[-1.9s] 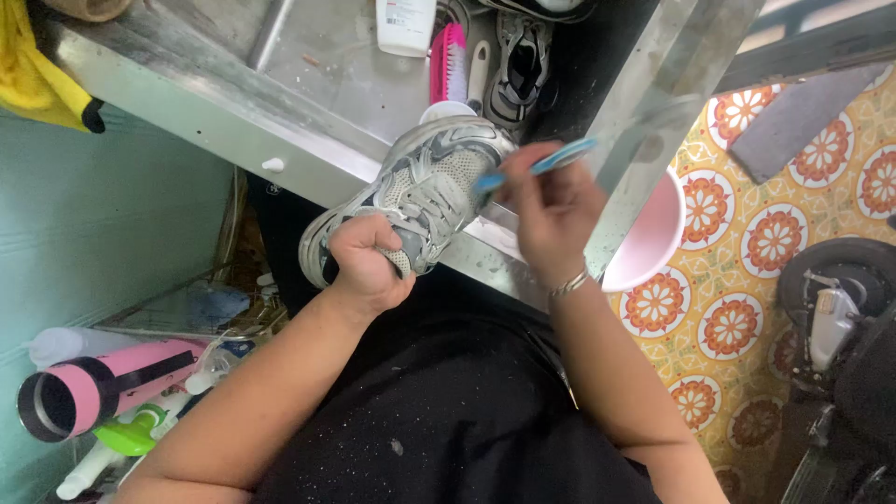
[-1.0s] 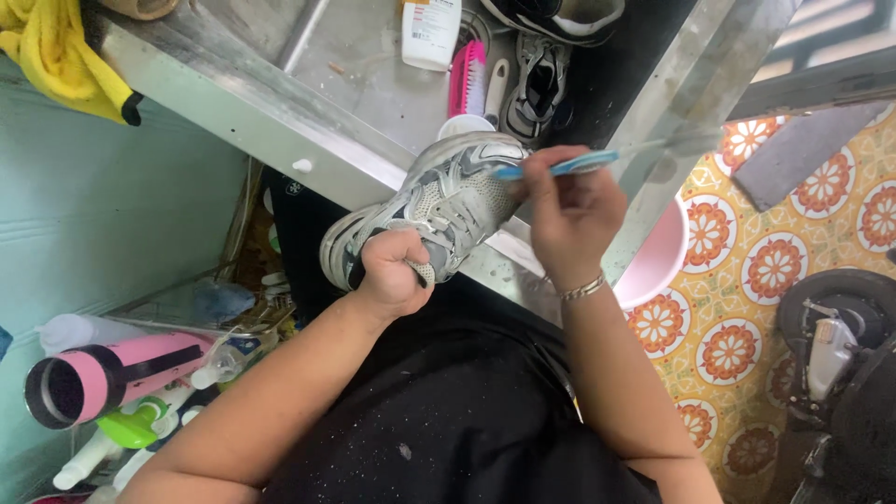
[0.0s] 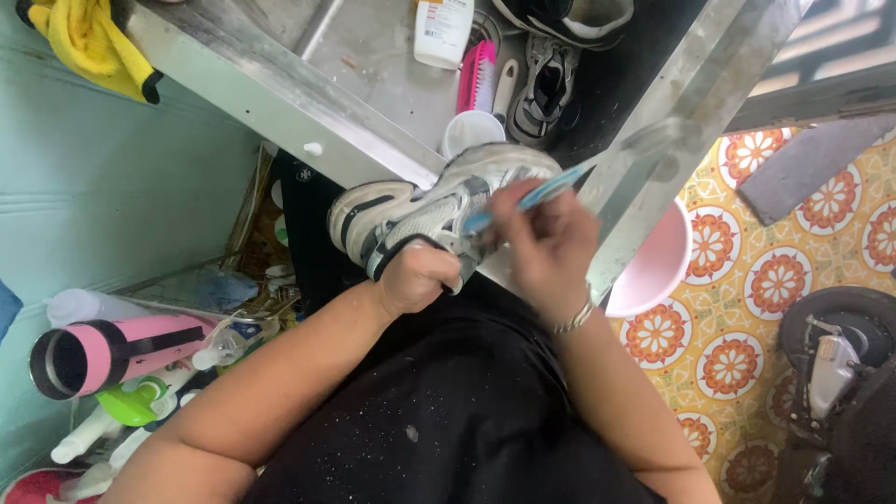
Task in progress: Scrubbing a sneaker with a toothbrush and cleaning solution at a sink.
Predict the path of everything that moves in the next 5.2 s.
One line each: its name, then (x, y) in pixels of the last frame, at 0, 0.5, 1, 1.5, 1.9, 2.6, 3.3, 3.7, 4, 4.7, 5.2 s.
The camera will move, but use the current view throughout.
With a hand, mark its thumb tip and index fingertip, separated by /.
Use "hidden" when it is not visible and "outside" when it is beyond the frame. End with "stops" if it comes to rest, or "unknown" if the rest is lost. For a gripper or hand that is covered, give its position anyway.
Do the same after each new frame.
grey and white mesh sneaker: (441, 213) (441, 212) (446, 218) (446, 217) (443, 208) (462, 195) (456, 190) (462, 194) (491, 201) (450, 212) (461, 186)
blue and white toothbrush: (571, 176) (569, 184) (572, 200) (567, 206) (609, 207) (526, 240) (520, 231) (616, 218) (829, 26) outside (577, 231)
white squeeze bottle with nozzle: hidden hidden hidden hidden hidden hidden hidden hidden outside outside (546, 201)
left hand: (451, 277)/(456, 275) (446, 284)/(487, 230) (455, 294)/(487, 256) (453, 288)/(489, 238) (441, 275)/(466, 248) (495, 263)/(502, 238) (488, 262)/(503, 215) (521, 210)/(531, 169) (634, 102)/(652, 63) (474, 269)/(476, 252) (490, 254)/(506, 223)
right hand: (502, 205)/(505, 200) (494, 221)/(500, 217) (502, 228)/(506, 227) (495, 230)/(500, 227) (582, 226)/(573, 205) (530, 277)/(538, 239) (518, 269)/(528, 229) (619, 242)/(602, 230) (751, 2)/(781, 15) outside (564, 223)/(569, 186)

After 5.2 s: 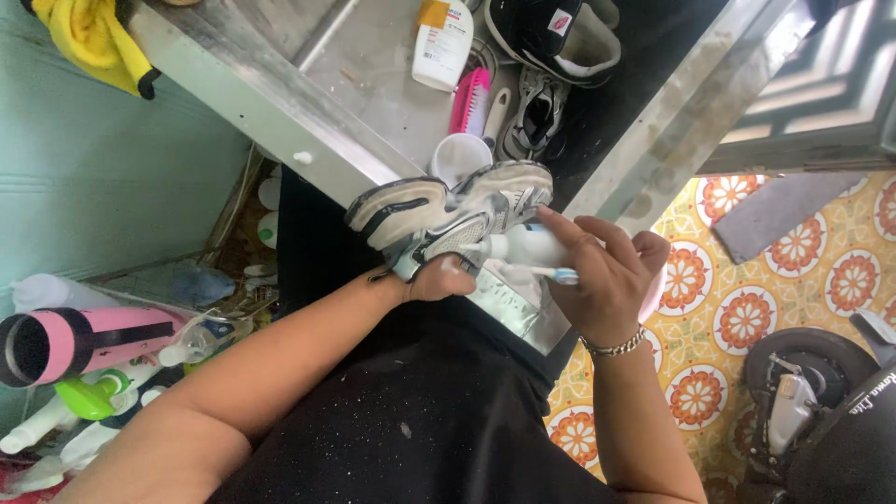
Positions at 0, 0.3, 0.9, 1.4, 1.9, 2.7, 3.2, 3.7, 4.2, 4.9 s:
grey and white mesh sneaker: (451, 217) (449, 222) (451, 210) (508, 164) (517, 177) (505, 192) (502, 199) (511, 212) (480, 257) (479, 253)
blue and white toothbrush: (557, 274) (548, 282) (577, 276) (637, 313) (586, 310) (747, 275) (756, 226) (595, 304) (599, 252) (603, 263)
white squeeze bottle with nozzle: (529, 246) (525, 252) (536, 256) (593, 281) (570, 279) (689, 247) (723, 192) (729, 200) stops
left hand: (474, 286)/(492, 255) (470, 286)/(481, 255) (462, 281)/(460, 275) (386, 140)/(497, 127) (400, 160)/(515, 147) (394, 166)/(507, 164) (400, 171)/(502, 174) (410, 188)/(515, 179) (448, 184)/(510, 216) (463, 196)/(522, 216)
right hand: (546, 265)/(552, 231) (558, 259)/(563, 271) (550, 268)/(554, 236) (588, 295)/(622, 265) (571, 297)/(589, 253) (621, 251)/(666, 249) (658, 196)/(718, 204) (600, 307)/(580, 297) (532, 263)/(556, 252) (539, 279)/(549, 252)

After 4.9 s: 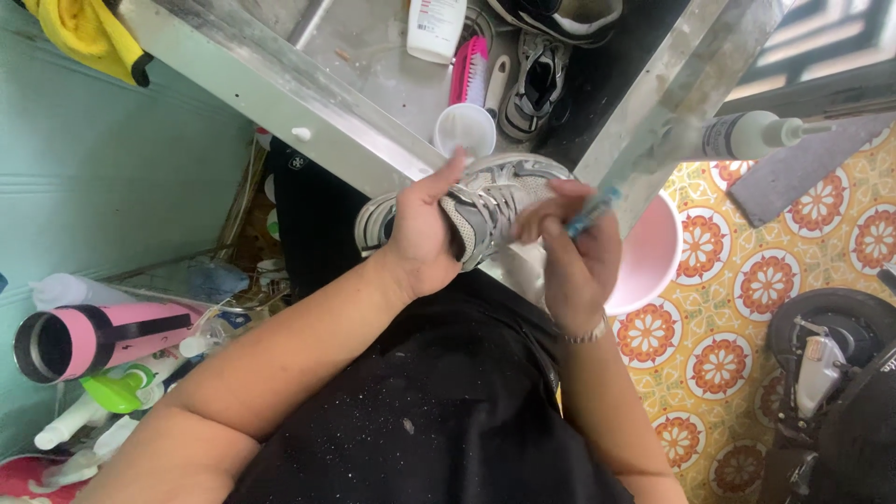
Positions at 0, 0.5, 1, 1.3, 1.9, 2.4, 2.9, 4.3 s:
grey and white mesh sneaker: (479, 206) (495, 160) (508, 157) (504, 168) (499, 183) (498, 185) (501, 115) (494, 84)
blue and white toothbrush: (605, 200) (513, 257) (557, 228) (584, 207) (540, 230) (579, 208) (631, 200) (554, 175)
left hand: (459, 147)/(520, 165) (392, 145)/(508, 131) (388, 142)/(510, 126) (488, 232)/(535, 185) (519, 291)/(535, 261) (548, 272)/(539, 228) (502, 150)/(502, 130) (423, 55)/(472, 75)
right hand: (540, 223)/(549, 195) (518, 268)/(520, 238) (559, 247)/(563, 228) (583, 233)/(586, 224) (555, 250)/(552, 237) (582, 234)/(582, 228) (620, 223)/(637, 208) (556, 188)/(561, 163)

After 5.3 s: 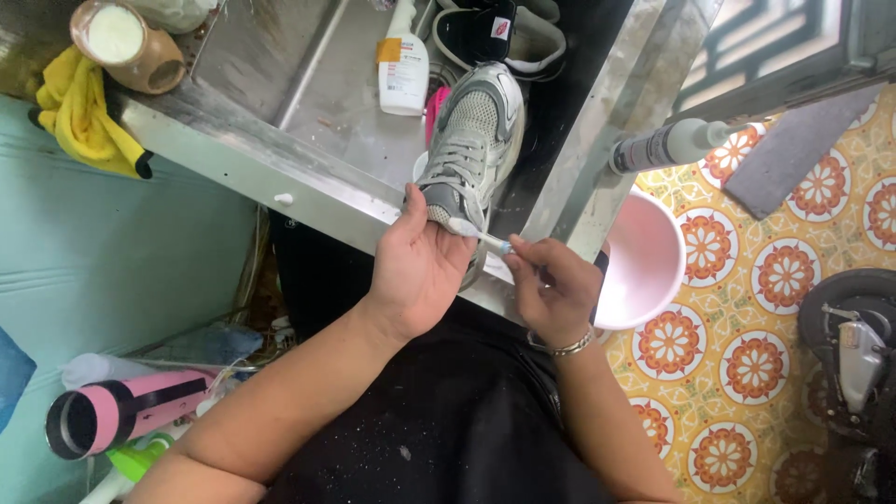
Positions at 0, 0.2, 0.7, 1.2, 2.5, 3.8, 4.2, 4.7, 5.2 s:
grey and white mesh sneaker: (468, 154) (474, 160) (479, 164) (498, 179) (412, 204) (215, 139) (212, 132) (211, 134) (217, 137)
blue and white toothbrush: (504, 246) (506, 248) (518, 242) (524, 261) (425, 75) (258, 46) (248, 98) (239, 110) (242, 88)
left hand: (407, 182)/(458, 174) (416, 195)/(460, 188) (424, 199)/(472, 187) (440, 210)/(484, 208) (391, 217)/(422, 209) (184, 161)/(207, 152) (182, 162)/(207, 148) (186, 161)/(211, 147) (193, 167)/(213, 152)
right hand: (511, 252)/(519, 247) (514, 254)/(520, 248) (530, 247)/(535, 245) (533, 267)/(544, 275) (449, 90)/(452, 68) (281, 57)/(284, 42) (269, 112)/(270, 96) (265, 123)/(260, 111) (266, 99)/(262, 82)

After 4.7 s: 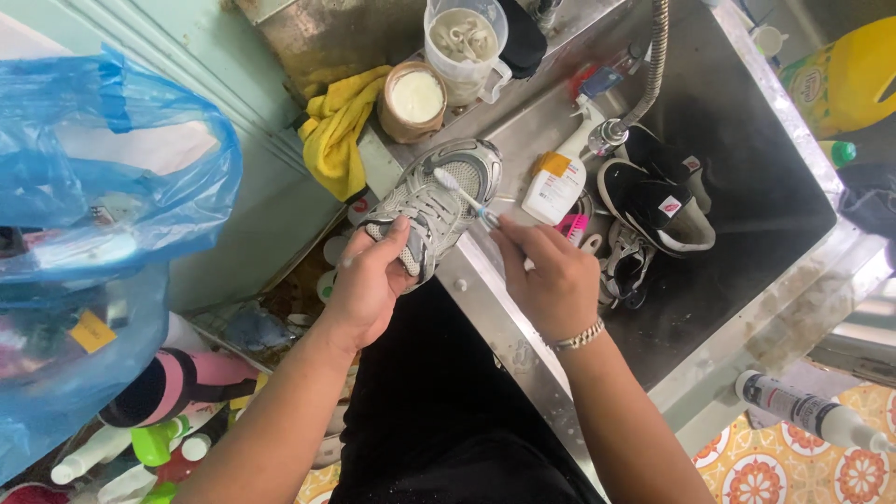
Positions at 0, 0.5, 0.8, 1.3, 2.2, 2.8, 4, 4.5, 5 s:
grey and white mesh sneaker: (431, 204) (433, 207) (431, 211) (432, 209) (430, 210) (429, 220) (436, 232) (441, 232) (448, 230)
blue and white toothbrush: (483, 213) (499, 199) (474, 185) (484, 210) (506, 245) (493, 36) (506, 309) (508, 296) (539, 295)
left hand: (401, 219)/(419, 210) (401, 224)/(417, 213) (406, 224)/(424, 211) (406, 224)/(422, 210) (406, 224)/(420, 209) (413, 235)/(430, 222) (480, 286)/(477, 272) (479, 291)/(477, 271) (485, 289)/(476, 283)
right hand: (497, 235)/(502, 226) (514, 220)/(520, 205) (491, 193)/(499, 186) (498, 229)/(503, 218) (516, 265)/(517, 261) (494, 46)/(505, 50) (515, 335)/(520, 320) (514, 319)/(519, 310) (569, 320)/(564, 305)

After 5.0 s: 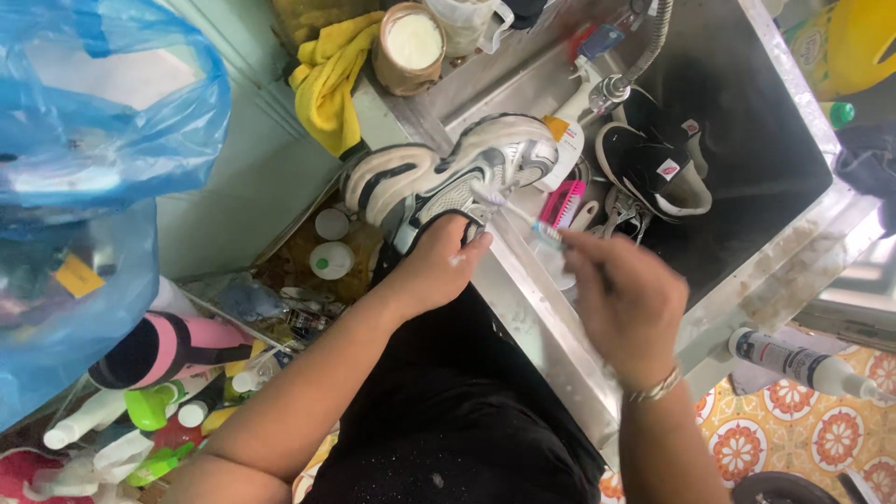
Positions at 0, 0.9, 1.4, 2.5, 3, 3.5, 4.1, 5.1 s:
grey and white mesh sneaker: (448, 176) (444, 184) (454, 174) (483, 119) (488, 134) (492, 115) (511, 125) (563, 115)
blue and white toothbrush: (543, 230) (509, 182) (582, 89) (588, 88) (536, 191) (548, 230) (569, 239) (590, 232)
left hand: (487, 235)/(477, 231) (493, 239)/(491, 222) (495, 232)/(493, 211) (446, 136)/(452, 137) (439, 147)/(446, 144) (363, 146)/(478, 147) (372, 190)/(493, 160) (373, 172)/(536, 163)
right hand: (573, 253)/(568, 238) (534, 178)/(523, 168) (602, 91)/(600, 86) (602, 120)/(602, 108) (543, 202)/(546, 185) (565, 244)/(575, 230) (584, 251)/(595, 234) (607, 247)/(622, 230)

